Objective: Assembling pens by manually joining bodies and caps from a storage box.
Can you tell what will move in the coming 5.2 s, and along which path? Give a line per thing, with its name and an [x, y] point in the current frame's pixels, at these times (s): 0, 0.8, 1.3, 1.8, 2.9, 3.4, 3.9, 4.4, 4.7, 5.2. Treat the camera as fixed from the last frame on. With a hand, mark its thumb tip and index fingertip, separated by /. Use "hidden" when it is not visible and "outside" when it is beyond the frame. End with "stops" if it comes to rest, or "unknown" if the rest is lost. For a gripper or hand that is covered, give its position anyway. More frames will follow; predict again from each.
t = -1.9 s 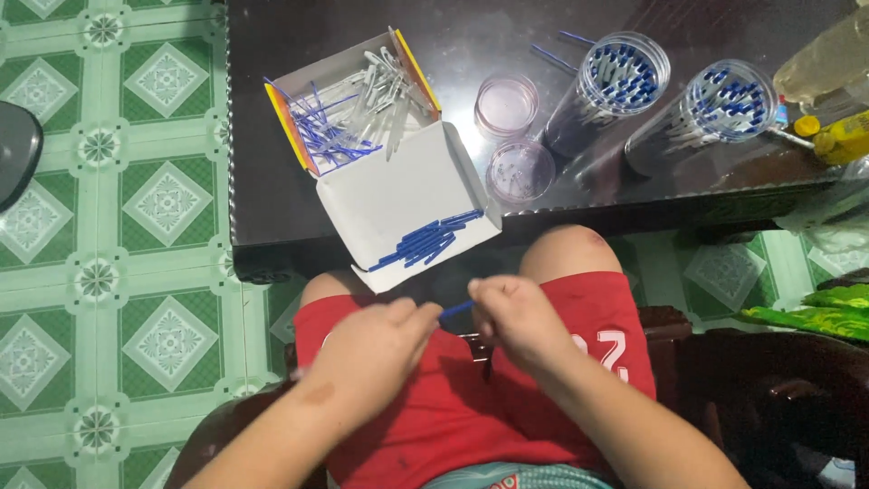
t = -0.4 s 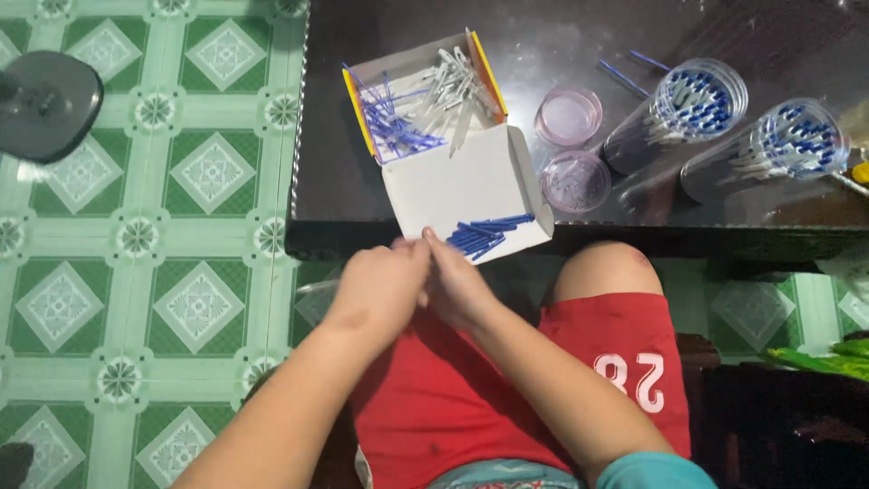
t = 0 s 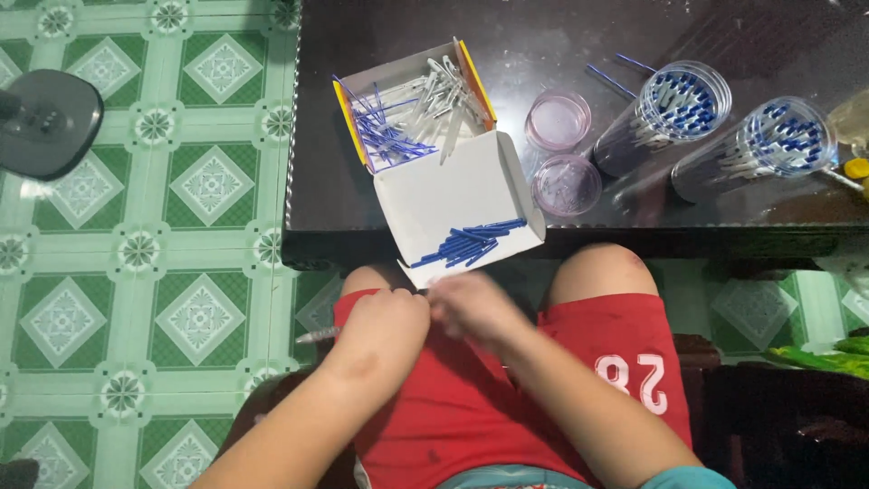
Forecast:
clear pen with white clip: hidden hidden hidden hidden [433, 328] [429, 294] [426, 292] [418, 289] [417, 296] [426, 294]
left hand: [409, 314]/[410, 313] [458, 88]/[455, 71] [442, 145]/[455, 114] [444, 327]/[458, 315] [427, 338]/[423, 349] [398, 315]/[423, 292] [409, 307]/[422, 289] [402, 305]/[412, 284] [408, 308]/[416, 296] [407, 311]/[418, 300]
right hand: [436, 291]/[428, 291] [777, 134]/[776, 132] [838, 118]/[825, 112] [482, 308]/[448, 315] [450, 312]/[419, 317] [444, 273]/[435, 268] [433, 277]/[437, 301] [435, 273]/[433, 277] [424, 291]/[424, 293] [428, 268]/[450, 300]

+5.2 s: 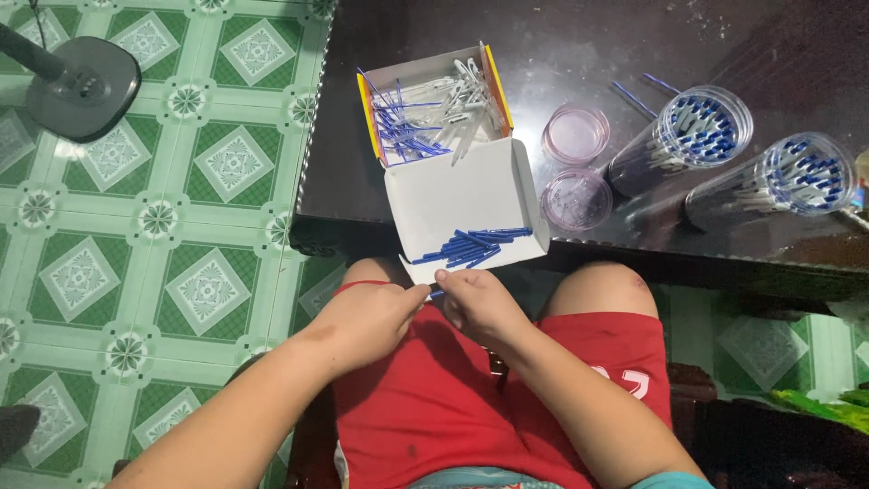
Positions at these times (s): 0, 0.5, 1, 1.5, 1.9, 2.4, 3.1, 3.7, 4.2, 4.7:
clear pen with white clip: [430, 296] [423, 301] [425, 301] [424, 300] [429, 303] [424, 294] [427, 284] [486, 256] [561, 230] [624, 204]
blue pen cap: hidden hidden [443, 293] [444, 290] [439, 296] [470, 239] hidden hidden hidden hidden
blue ink refill: hidden hidden hidden hidden hidden hidden hidden [425, 271] [455, 249] hidden
left hand: [409, 311]/[422, 301] [419, 311]/[424, 305] [420, 315]/[432, 295] [423, 316]/[437, 296] [420, 319]/[430, 303] [409, 310]/[425, 288] [403, 253]/[416, 245] [415, 278]/[422, 273] [410, 270]/[416, 273] [380, 141]/[378, 138]
right hand: [435, 270]/[454, 304] [450, 298]/[434, 291] [451, 278]/[441, 272] [454, 276]/[442, 269] [441, 282]/[428, 274] [495, 250]/[484, 235] [422, 310]/[442, 245] [485, 248]/[460, 250] [543, 225]/[533, 221] [598, 207]/[600, 205]

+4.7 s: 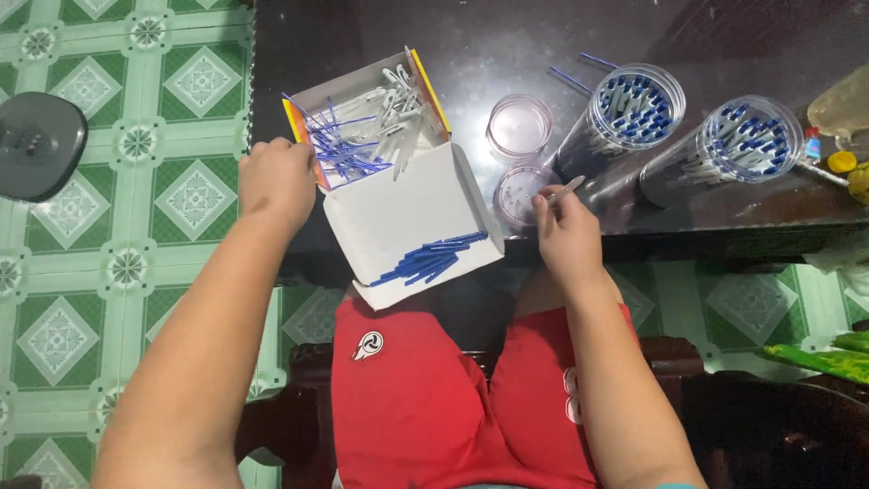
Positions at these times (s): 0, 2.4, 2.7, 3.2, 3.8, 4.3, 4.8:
clear pen with white clip: hidden [470, 465] [445, 463] outside [465, 478] [418, 361] [379, 310]
blue pen cap: hidden hidden hidden hidden hidden [459, 348] [392, 297]
left hand: [309, 162]/[308, 158] [440, 474]/[435, 401] outside/[456, 457] outside outside [392, 390]/[443, 349] [360, 336]/[383, 298]
right hand: [538, 196]/[542, 193] [538, 479]/[532, 467] [480, 471]/[473, 449] outside [482, 468]/[517, 487] [462, 323]/[488, 362] [400, 295]/[390, 282]

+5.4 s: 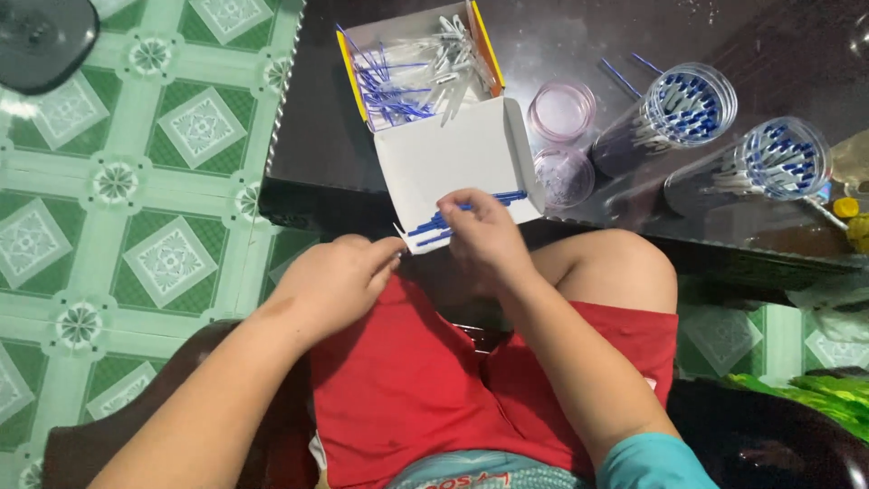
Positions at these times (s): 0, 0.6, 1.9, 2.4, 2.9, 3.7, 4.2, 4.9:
clear pen with white clip: [401, 253] [424, 282] [466, 237] [563, 188] [567, 170] hidden hidden hidden
left hand: [389, 269]/[400, 249] [378, 236]/[383, 230] [409, 272]/[414, 268] [387, 231]/[385, 227] [349, 123]/[352, 117] [373, 119]/[366, 113] [393, 205]/[414, 166] [441, 266]/[430, 207]
right hand: [447, 209]/[442, 204] [419, 288]/[415, 236] [424, 251]/[413, 255] [515, 191]/[505, 192] [559, 164]/[557, 164] [599, 142]/[603, 127] [770, 167]/[785, 164] outside

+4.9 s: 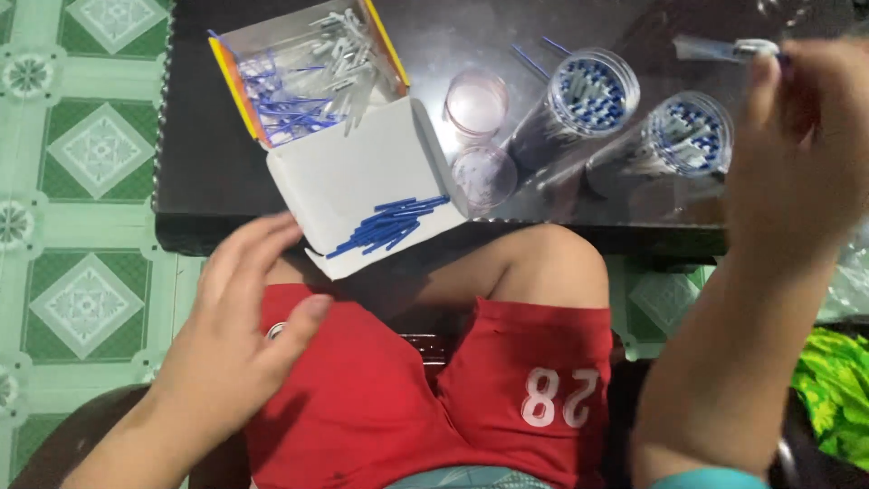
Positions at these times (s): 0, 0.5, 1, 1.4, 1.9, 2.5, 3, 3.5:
clear pen with white clip: [736, 50] [312, 298] [340, 295] [330, 281] [328, 283] [335, 294] [337, 284] [344, 285]
left hand: [316, 299]/[298, 233] [293, 316]/[308, 310] [312, 320]/[333, 292] [302, 302]/[338, 271] [325, 296]/[334, 265] [328, 301]/[339, 293] [328, 291]/[338, 284] [324, 303]/[350, 277]
right hand: [758, 71]/[753, 79] [343, 296]/[337, 288] [359, 285]/[365, 300] [370, 252]/[386, 282] [363, 282]/[351, 273] [351, 274]/[349, 284] [362, 268]/[354, 255] [352, 265]/[383, 291]

